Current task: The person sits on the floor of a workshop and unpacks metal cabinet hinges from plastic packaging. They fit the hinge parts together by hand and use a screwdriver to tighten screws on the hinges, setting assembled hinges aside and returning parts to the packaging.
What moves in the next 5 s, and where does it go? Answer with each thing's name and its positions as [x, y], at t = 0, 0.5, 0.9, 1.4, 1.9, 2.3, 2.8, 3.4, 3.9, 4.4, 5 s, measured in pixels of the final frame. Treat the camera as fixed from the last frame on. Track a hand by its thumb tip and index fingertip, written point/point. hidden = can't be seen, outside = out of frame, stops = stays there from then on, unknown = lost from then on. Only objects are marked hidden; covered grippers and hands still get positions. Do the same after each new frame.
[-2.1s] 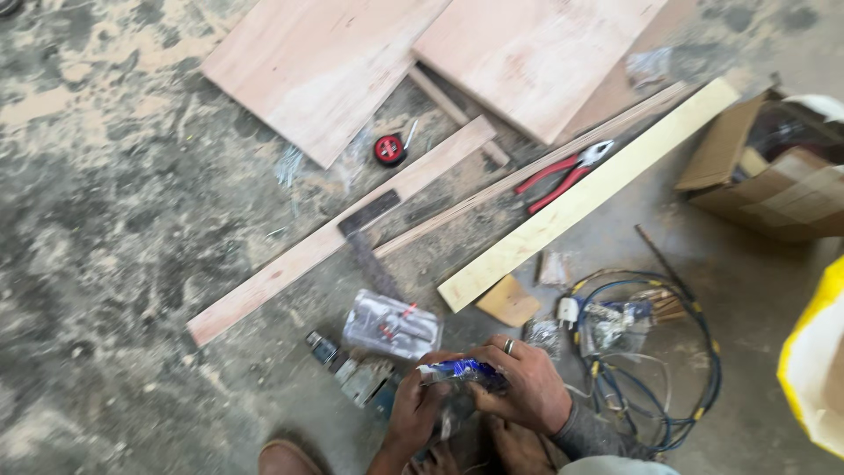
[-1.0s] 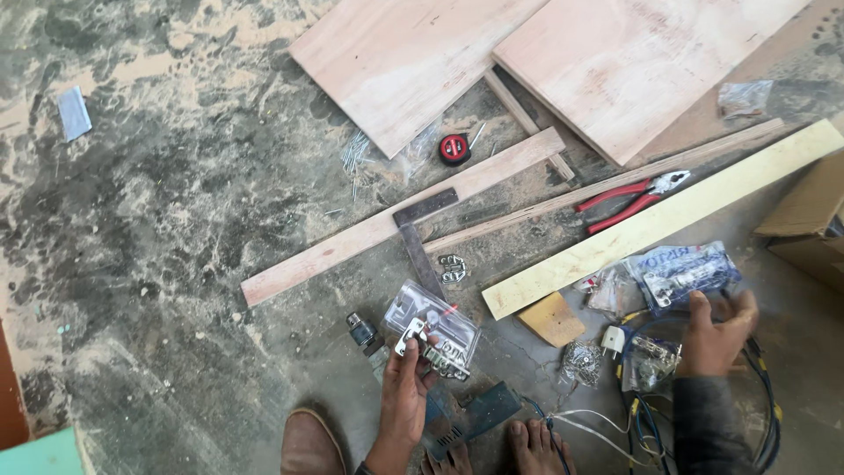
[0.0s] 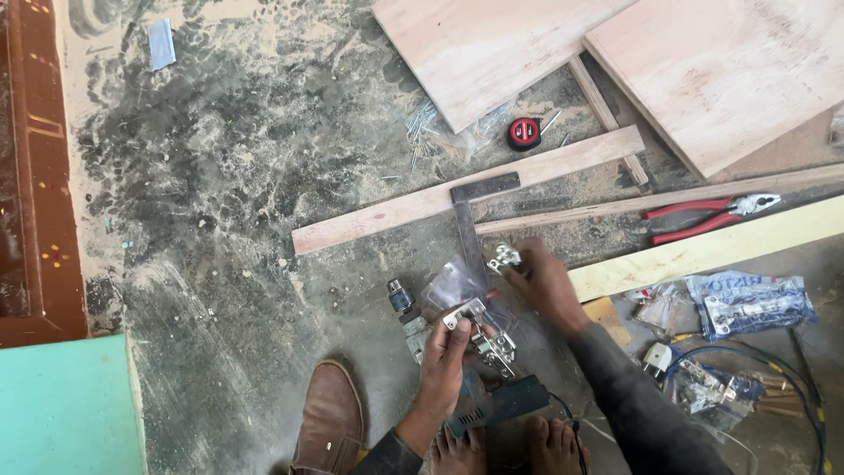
metal cabinet hinge: [481, 336] [456, 334] [463, 329] [442, 338] [461, 360] [460, 363] [463, 357] [479, 328] [513, 318] [513, 319] [519, 326]
metal hinge mounting plate: [504, 259] [521, 341] [519, 345] [489, 378] [524, 405] [527, 404] hidden hidden hidden hidden hidden
left hand: [462, 320]/[478, 311] [447, 309]/[468, 301] [443, 304]/[461, 301] [411, 325]/[439, 343] [436, 328]/[456, 362] [432, 335]/[461, 368] [449, 317]/[464, 358] [453, 308]/[483, 309] [499, 337]/[508, 314] [501, 334]/[510, 317] [505, 345]/[512, 322]
right hand: [499, 268]/[515, 246] [539, 350]/[521, 337] [537, 348]/[530, 332] [508, 399]/[505, 373] [500, 412]/[502, 395] [497, 409]/[499, 386] [491, 410]/[489, 382] [492, 376]/[503, 352] [531, 346]/[523, 349] [532, 348]/[520, 344] [535, 354]/[533, 355]

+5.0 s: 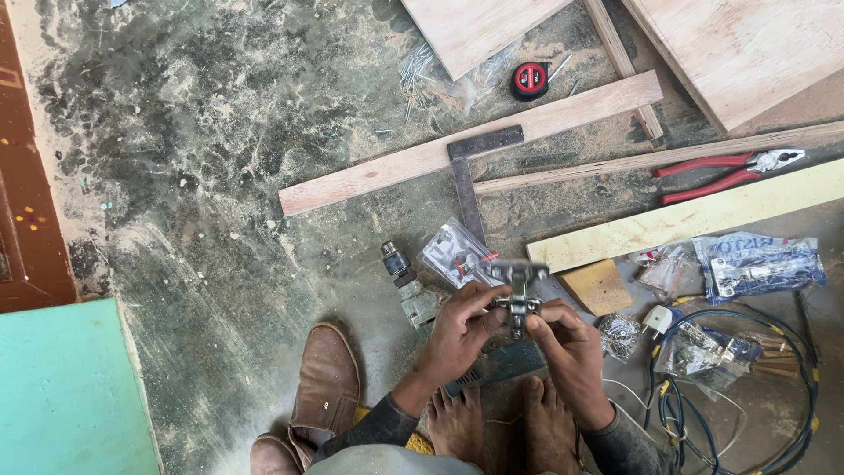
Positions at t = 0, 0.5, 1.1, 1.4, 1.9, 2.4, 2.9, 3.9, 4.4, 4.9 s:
metal cabinet hinge: [518, 297] [535, 372] [530, 341] [527, 339] [522, 347] [519, 333] [519, 345] [498, 326] [499, 329] [505, 356]
metal hinge mounting plate: hidden hidden hidden hidden hidden hidden hidden [536, 334] [566, 320] hidden
left hand: [503, 317]/[511, 293] [516, 367]/[514, 364] [510, 363]/[513, 357] [516, 348]/[504, 332] [510, 336]/[519, 314] [522, 356]/[504, 331] [529, 367]/[503, 336] [513, 343]/[508, 297] [511, 354]/[514, 286] [515, 390]/[521, 306]
right hand: [533, 324]/[531, 325] [549, 341]/[553, 327] [553, 345]/[558, 325] [552, 346]/[560, 327] [528, 356]/[545, 321] [528, 348]/[553, 333] [536, 353]/[554, 335] [512, 359]/[545, 351] [516, 348]/[520, 334] [535, 360]/[551, 361]

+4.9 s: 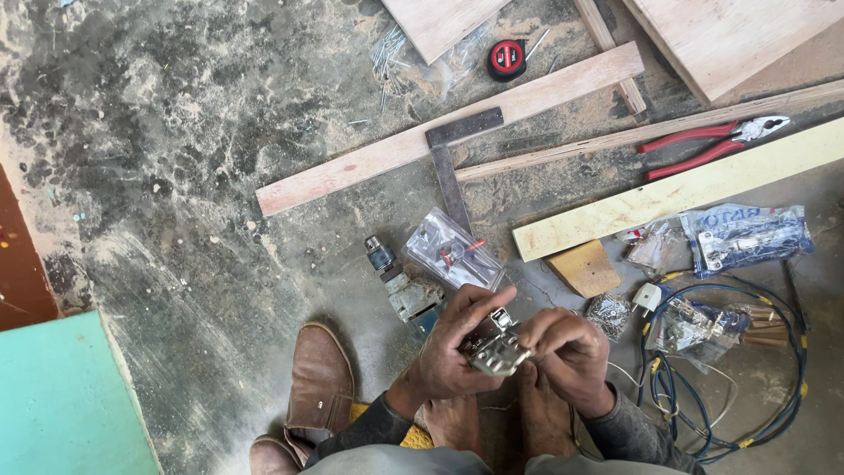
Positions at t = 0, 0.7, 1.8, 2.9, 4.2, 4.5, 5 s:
metal cabinet hinge: [497, 346] [491, 345] [502, 314] [500, 315] [508, 335] stops
left hand: [509, 379]/[510, 294] [506, 373]/[511, 305] [480, 314]/[492, 286] [484, 310]/[480, 304] [493, 352]/[479, 343] [506, 350]/[490, 352] [500, 359]/[490, 368]
right hand: [528, 347]/[544, 347] [522, 344]/[539, 346] [525, 314]/[525, 308] [521, 311]/[527, 306] [514, 348]/[528, 334] [515, 355]/[528, 343] [531, 356]/[539, 354]

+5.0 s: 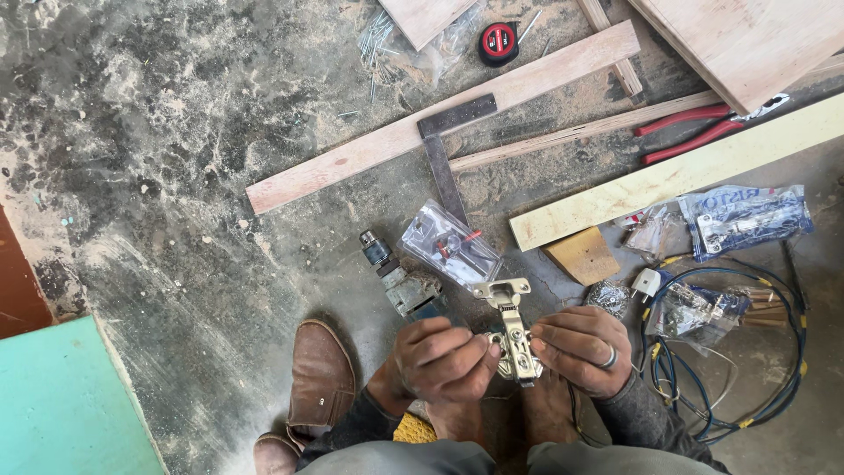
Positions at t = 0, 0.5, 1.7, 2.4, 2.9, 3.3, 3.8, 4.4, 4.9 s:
metal cabinet hinge: [512, 331] [512, 323] [515, 312] [513, 296] [514, 297] [521, 311] [519, 311] stops
left hand: [502, 351]/[492, 361] [498, 358]/[495, 362] [499, 321]/[496, 327] [523, 334]/[506, 316] [520, 334]/[513, 312] [524, 351]/[513, 321] [527, 344]/[516, 312] [524, 346]/[524, 320] [525, 346]/[519, 321]
right hand: [533, 347]/[542, 345] [540, 337]/[530, 355] [526, 329]/[522, 333] [520, 315]/[524, 320] [523, 313]/[527, 314] [585, 308]/[537, 283] [544, 287]/[527, 290] [539, 282]/[528, 296] [537, 279]/[529, 298]

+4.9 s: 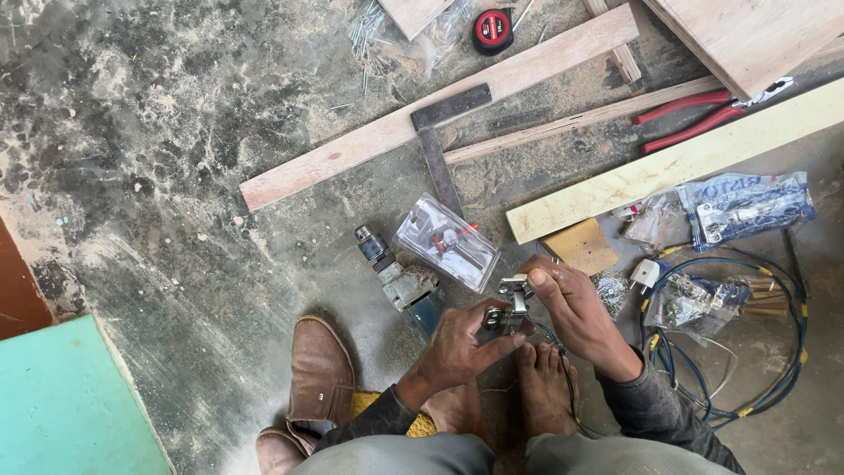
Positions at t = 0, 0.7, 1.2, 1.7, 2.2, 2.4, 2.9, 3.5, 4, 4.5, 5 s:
metal cabinet hinge: [512, 305] [503, 280] [524, 291] [534, 343] [528, 376] [528, 371] [492, 355] [471, 332] [482, 328] [481, 330] [453, 327]
metal hinge mounting plate: hidden hidden hidden hidden hidden hidden hidden [551, 339] [551, 335] [552, 336] [558, 298]
left hand: [523, 339]/[517, 314] [510, 322]/[513, 309] [492, 309]/[497, 292] [503, 330]/[509, 320] [496, 347]/[508, 336] [500, 342]/[509, 328] [498, 335]/[479, 311] [498, 342]/[468, 294] [493, 338]/[466, 287] [493, 340]/[470, 299] [464, 343]/[461, 310]
right hand: [535, 271]/[527, 290] [516, 311]/[518, 299] [529, 307]/[531, 296] [527, 329]/[533, 315] [530, 346]/[538, 340] [530, 345]/[540, 339] [524, 356]/[541, 344] [505, 359]/[519, 335] [512, 360]/[525, 295] [513, 364]/[528, 296] [560, 297]/[546, 296]

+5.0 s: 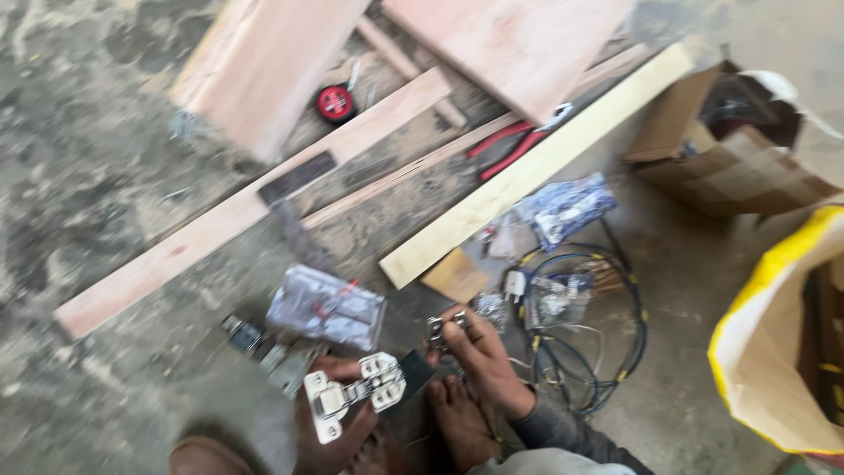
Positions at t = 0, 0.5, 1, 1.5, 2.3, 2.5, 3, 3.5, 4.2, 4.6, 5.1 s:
blue and clear plastic hinge packet: [567, 208] [567, 208] [565, 216] [569, 241] [582, 237] stops
metal cabinet hinge: [353, 393] [362, 367] [363, 367] [371, 365] [388, 333] [390, 324] [396, 309] stops
metal hinge mounting plate: [446, 330] hidden hidden hidden hidden hidden hidden [443, 327] [453, 330] [427, 338] [408, 344]
metal cabinet hinge: [570, 215] [570, 215] hidden hidden [531, 277] [444, 301] [374, 338] [368, 354] [385, 360] [390, 380] [394, 382]
left hand: [371, 405]/[359, 373] [382, 375]/[371, 337] [383, 369]/[371, 337] [386, 373]/[377, 338] [388, 352]/[376, 319] [393, 355]/[376, 325] [374, 347]/[389, 320] [382, 362]/[391, 334] [403, 370]/[400, 339] [414, 370]/[401, 345] [411, 374]/[391, 359]
right hand: [446, 329]/[436, 331] [631, 210]/[597, 221] [584, 210]/[587, 205] [586, 260]/[588, 260] [526, 301]/[515, 290] [454, 327]/[441, 317] [449, 322]/[434, 341] [457, 346]/[440, 314] [451, 340]/[455, 315] [443, 352]/[450, 344] [426, 368]/[421, 361]

